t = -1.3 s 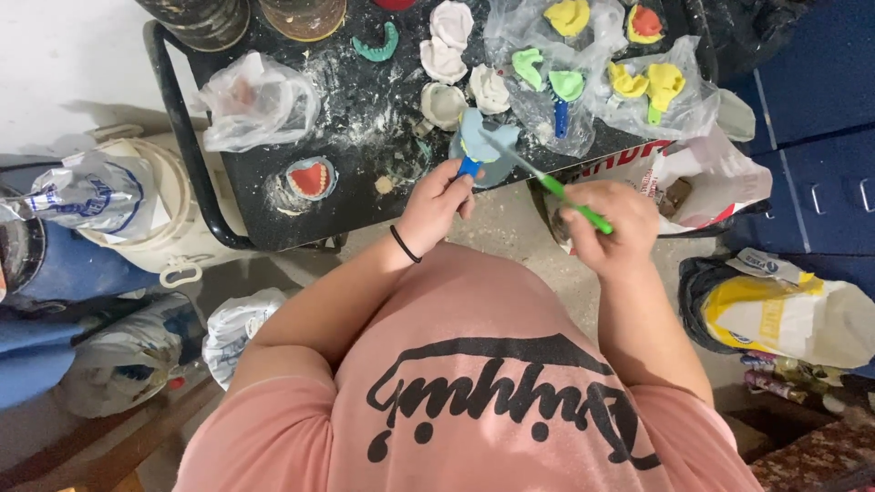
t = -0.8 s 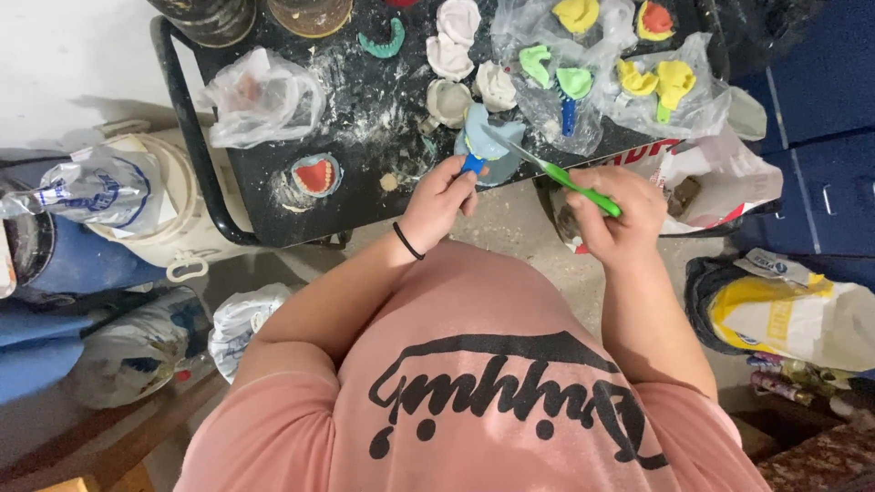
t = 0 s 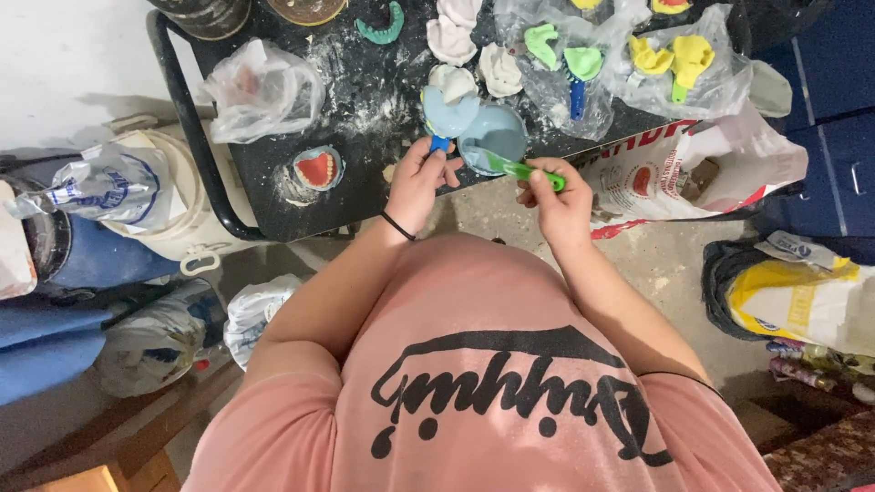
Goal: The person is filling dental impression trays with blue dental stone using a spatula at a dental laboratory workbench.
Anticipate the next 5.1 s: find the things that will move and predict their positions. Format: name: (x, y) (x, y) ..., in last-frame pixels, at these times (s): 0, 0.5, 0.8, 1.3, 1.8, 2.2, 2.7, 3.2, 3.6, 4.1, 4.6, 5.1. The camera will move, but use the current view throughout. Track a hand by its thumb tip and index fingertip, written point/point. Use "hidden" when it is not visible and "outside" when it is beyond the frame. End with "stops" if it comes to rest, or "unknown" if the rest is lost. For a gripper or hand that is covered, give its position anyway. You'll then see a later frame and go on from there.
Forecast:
blue-handled dental impression tray: (446, 123) (464, 132) (488, 143) (491, 145) (494, 144) (496, 145) (495, 146) (488, 142) (487, 142) (483, 142) (476, 129) (448, 118)
green mixing spatula: (514, 168) (563, 137) (562, 162) (563, 146) (563, 138) (571, 134) (579, 134) (559, 165) (557, 176) (556, 197) (591, 164) (554, 155)
left hand: (440, 152)/(455, 151) (453, 163)/(465, 163) (474, 171)/(486, 183) (476, 173)/(485, 189) (477, 174)/(485, 190) (475, 178)/(489, 185) (475, 178)/(486, 189) (474, 172)/(485, 188) (471, 173)/(483, 184) (465, 173)/(482, 179) (455, 160)/(473, 162) (432, 154)/(449, 153)
right hand: (539, 175)/(532, 165) (609, 148)/(600, 140) (565, 186)/(582, 165) (574, 159)/(578, 150) (577, 145)/(578, 139) (592, 143)/(598, 143) (616, 147)/(614, 140) (574, 182)/(582, 166) (572, 199)/(575, 179) (573, 227)/(574, 212) (640, 159)/(631, 160) (589, 157)/(589, 148)

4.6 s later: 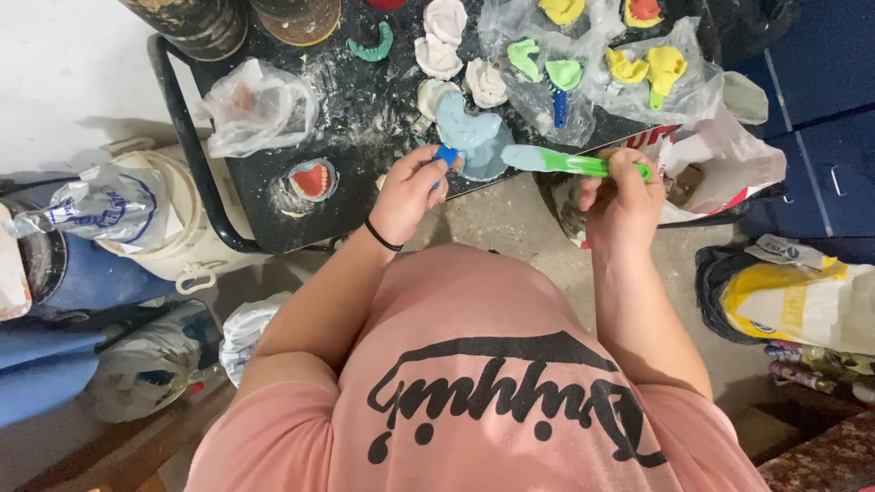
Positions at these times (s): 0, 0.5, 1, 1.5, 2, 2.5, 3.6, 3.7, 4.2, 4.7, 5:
blue-handled dental impression tray: (461, 134) (434, 125) (442, 131) (440, 125) (458, 133) stops
green mixing spatula: (571, 164) (537, 158) (511, 166) (533, 152) (539, 149) (557, 143) (563, 137) (552, 140) (533, 152) (526, 145) (520, 146)
left hand: (442, 164)/(460, 166) (421, 159)/(437, 158) (425, 161)/(441, 160) (422, 158)/(440, 158) (441, 162)/(455, 164) stops
right hand: (618, 157)/(609, 159) (570, 157)/(570, 150) (533, 158)/(534, 159) (573, 147)/(557, 148) (546, 166)/(562, 148) (573, 162)/(587, 145) (589, 155)/(598, 146) (578, 154)/(586, 149) (545, 166)/(560, 153) (538, 160)/(549, 148) (523, 160)/(535, 147)

